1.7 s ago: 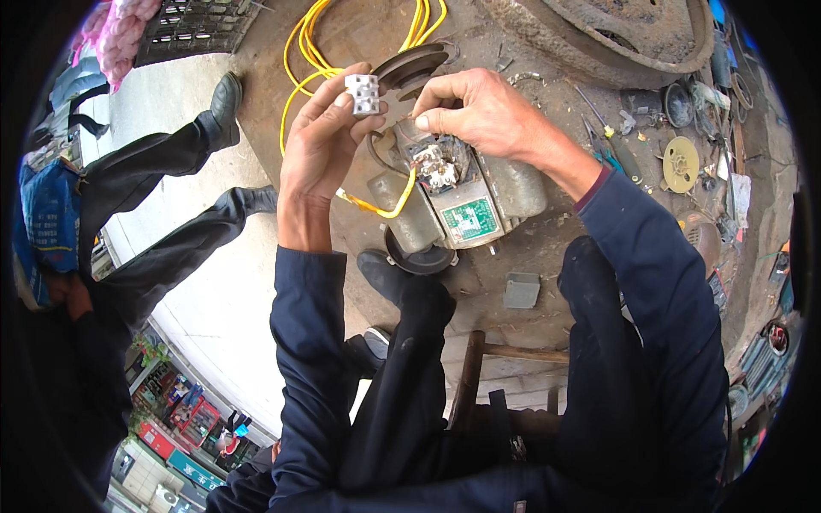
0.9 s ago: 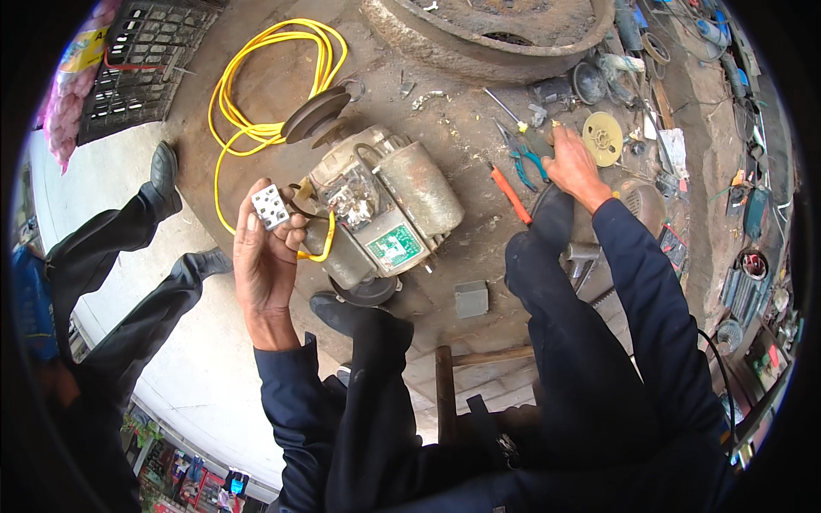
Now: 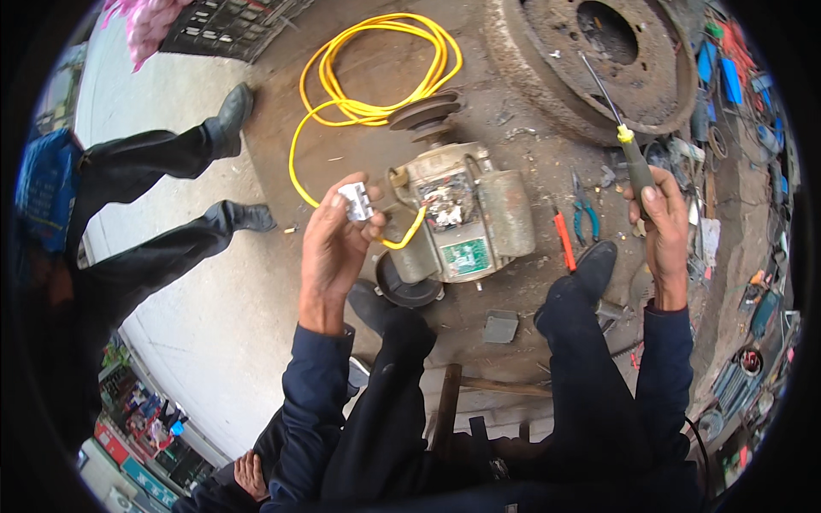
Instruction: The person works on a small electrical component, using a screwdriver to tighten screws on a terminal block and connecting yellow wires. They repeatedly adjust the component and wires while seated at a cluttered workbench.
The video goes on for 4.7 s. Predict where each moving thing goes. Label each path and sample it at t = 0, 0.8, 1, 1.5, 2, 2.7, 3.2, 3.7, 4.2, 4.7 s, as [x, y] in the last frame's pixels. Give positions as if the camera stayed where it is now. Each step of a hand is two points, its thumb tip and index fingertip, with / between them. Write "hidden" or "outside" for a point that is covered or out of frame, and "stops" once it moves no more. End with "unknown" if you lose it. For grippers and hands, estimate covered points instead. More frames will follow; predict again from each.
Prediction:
white ceramic terminal block: [355, 201] [370, 206] [368, 205] [356, 193] [370, 198] [377, 207] [384, 209] [388, 209] stops
screwdriver with green and yellow handle: [627, 139] [480, 211] [475, 213] [473, 212] [485, 195] [481, 201] [493, 194] [503, 191] [503, 189] [498, 196]
left hand: [335, 198]/[360, 177] [356, 195]/[376, 183] [357, 195]/[375, 184] [348, 185]/[365, 180] [360, 188]/[379, 181] [364, 193]/[386, 186] [356, 194]/[389, 185] [354, 192]/[400, 187] [360, 192]/[399, 184] [372, 194]/[399, 185]
right hand: [647, 185]/[637, 172] [535, 223]/[528, 201] [532, 225]/[525, 203] [521, 220]/[514, 209] [568, 185]/[559, 154] [557, 191]/[551, 154] [565, 189]/[557, 150] [567, 170]/[555, 154] [568, 174]/[555, 155] [564, 190]/[556, 168]

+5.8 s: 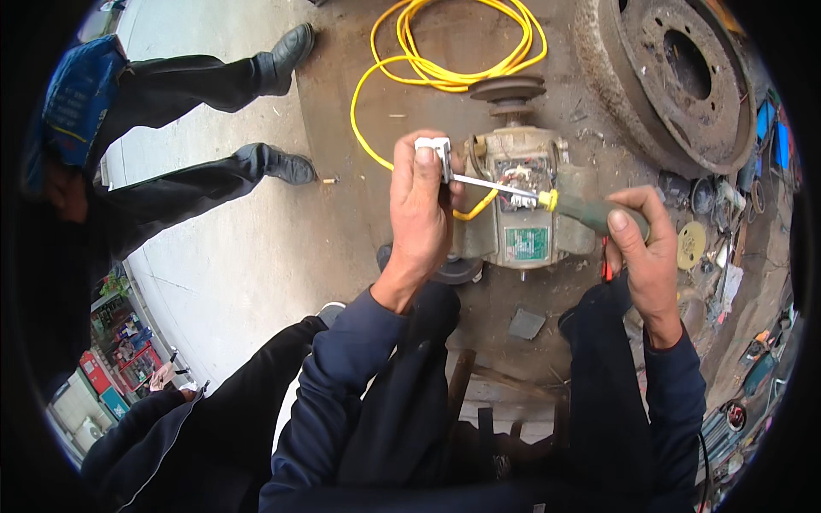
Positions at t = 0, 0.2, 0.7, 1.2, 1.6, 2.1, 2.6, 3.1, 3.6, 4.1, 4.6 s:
white ceramic terminal block: [437, 155] [439, 155] [450, 163] [451, 161] [454, 164] [465, 168] [470, 168] [469, 167] [459, 171] [466, 176] [461, 169]
screwdriver with green and yellow handle: [557, 201] [556, 200] [564, 200] [566, 195] [571, 194] [581, 197] [582, 198] [585, 199] [586, 190] [581, 180] [576, 179]
left hand: [422, 145]/[444, 138] [424, 144]/[448, 138] [435, 150]/[458, 145] [434, 145]/[458, 143] [441, 149]/[463, 146] [452, 151]/[473, 148] [456, 150]/[479, 148] [453, 150]/[477, 146] [444, 153]/[468, 151] [454, 158]/[474, 156] [454, 161]/[466, 156]
right hand: [614, 209]/[608, 206] [620, 229]/[625, 199] [631, 216]/[634, 189] [636, 213]/[633, 182] [639, 189]/[627, 181] [651, 196]/[637, 176] [652, 198]/[641, 175] [650, 201]/[637, 171] [660, 199]/[647, 177] [656, 183]/[639, 167] [645, 174]/[625, 187]

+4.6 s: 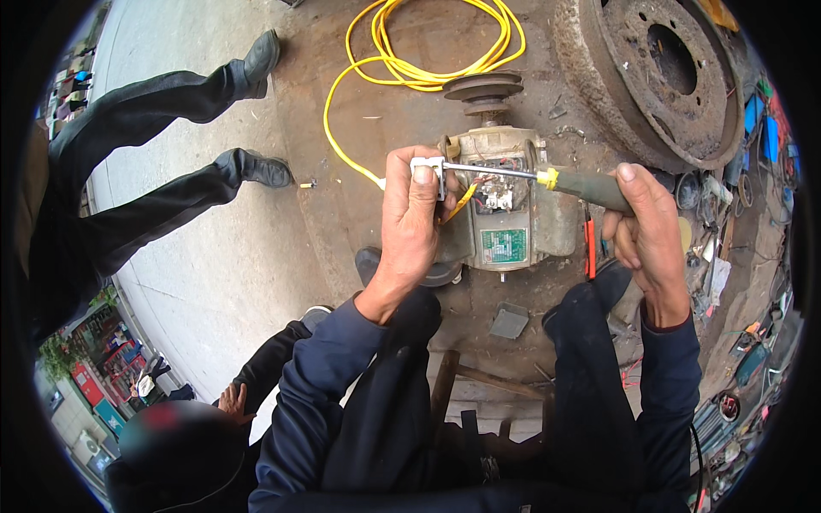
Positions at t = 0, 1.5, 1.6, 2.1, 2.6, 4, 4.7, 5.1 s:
white ceramic terminal block: [432, 173] [427, 190] [424, 188] [427, 184] [433, 192] [443, 189] [431, 182] [426, 185]
screwdriver with green and yellow handle: [554, 180] [554, 197] [552, 200] [559, 202] [559, 198] [573, 197] [560, 200] [554, 223]
left hand: [425, 165]/[438, 159] [418, 182]/[434, 178] [415, 178]/[431, 176] [417, 173]/[433, 171] [425, 180]/[442, 177] [459, 194]/[451, 180] [451, 188]/[443, 173] [449, 195]/[441, 176]
right hand: [627, 173]/[606, 186] [628, 210]/[618, 196] [625, 223]/[621, 197] [623, 229]/[621, 202] [636, 216]/[631, 191] [637, 198]/[627, 198] [628, 222]/[628, 202] [622, 239]/[580, 226]

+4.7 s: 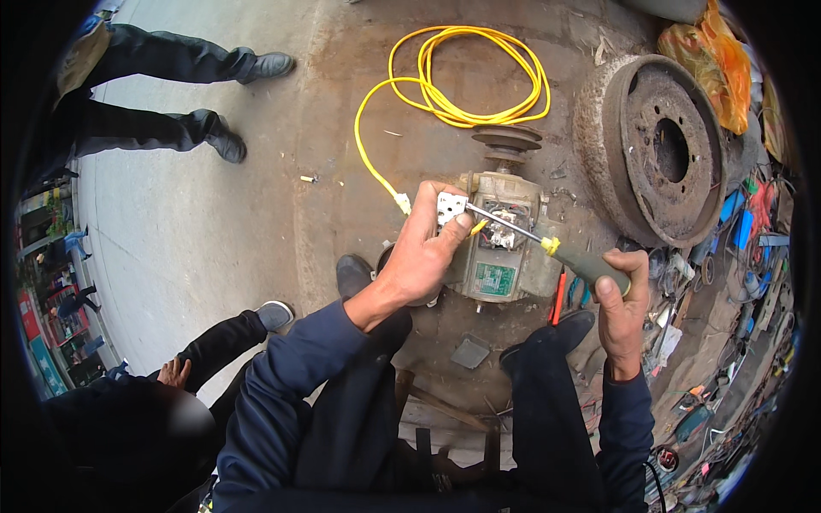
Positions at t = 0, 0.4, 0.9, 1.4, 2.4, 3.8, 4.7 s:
white ceramic terminal block: [450, 208] [449, 209] [455, 215] [451, 222] [456, 233] [456, 220] [465, 224]
screwdriver with green and yellow handle: [554, 249] [545, 267] [546, 280] [549, 279] [545, 292] [555, 264] [561, 262]
left hand: [467, 218]/[461, 203] [470, 223]/[462, 205] [472, 227]/[467, 209] [471, 236]/[466, 218] [473, 246]/[466, 228] [472, 232]/[463, 213] [477, 236]/[470, 213]
right hand: [608, 275]/[608, 261] [601, 288]/[566, 274] [582, 306]/[569, 274] [579, 299]/[561, 271] [574, 303]/[556, 282] [608, 280]/[601, 271] [612, 273]/[600, 270]

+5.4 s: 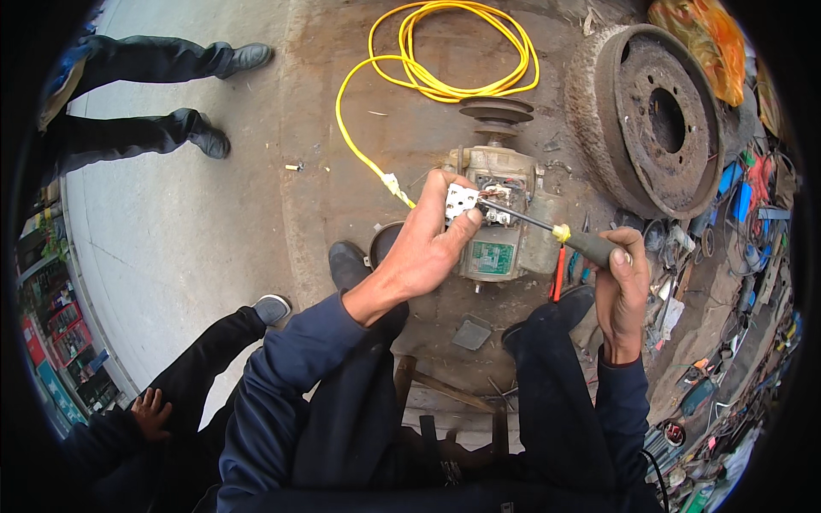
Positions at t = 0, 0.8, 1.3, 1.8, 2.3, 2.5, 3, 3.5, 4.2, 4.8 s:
left hand: [475, 212]/[467, 191] [474, 208]/[463, 191] [451, 187]/[468, 181] [448, 184]/[466, 171] [448, 183]/[466, 171] [447, 181]/[465, 170] [449, 183]/[464, 173] [448, 180]/[462, 173] [454, 184]/[467, 177] [461, 191]/[472, 182]

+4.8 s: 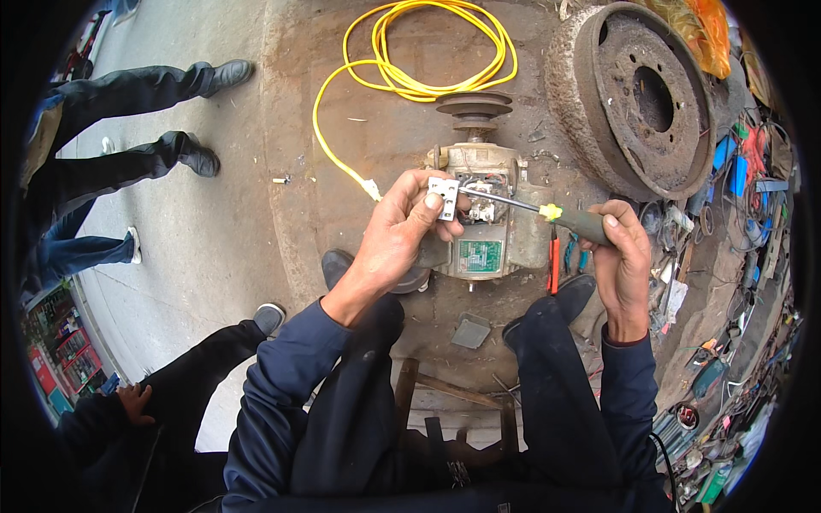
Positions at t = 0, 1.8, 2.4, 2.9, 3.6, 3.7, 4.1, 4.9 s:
white ceramic terminal block: [443, 199] [426, 157] [447, 133] [463, 161] [440, 168] [439, 164] [456, 164] [453, 143]
screwdriver with green and yellow handle: [554, 213] [578, 209] [612, 209] stops
left hand: [440, 191]/[452, 180] [420, 155]/[430, 128] [445, 117]/[465, 111] [502, 181]/[481, 171] [467, 179]/[453, 178] [466, 176]/[452, 173] [482, 173]/[469, 169] [459, 109]/[475, 125]
right hand: [612, 217]/[600, 211] [599, 228]/[595, 227] [556, 185]/[550, 177] [503, 199]/[507, 167] [514, 178]/[512, 172] [515, 180]/[513, 174] [521, 185]/[517, 177] [495, 180]/[492, 168]

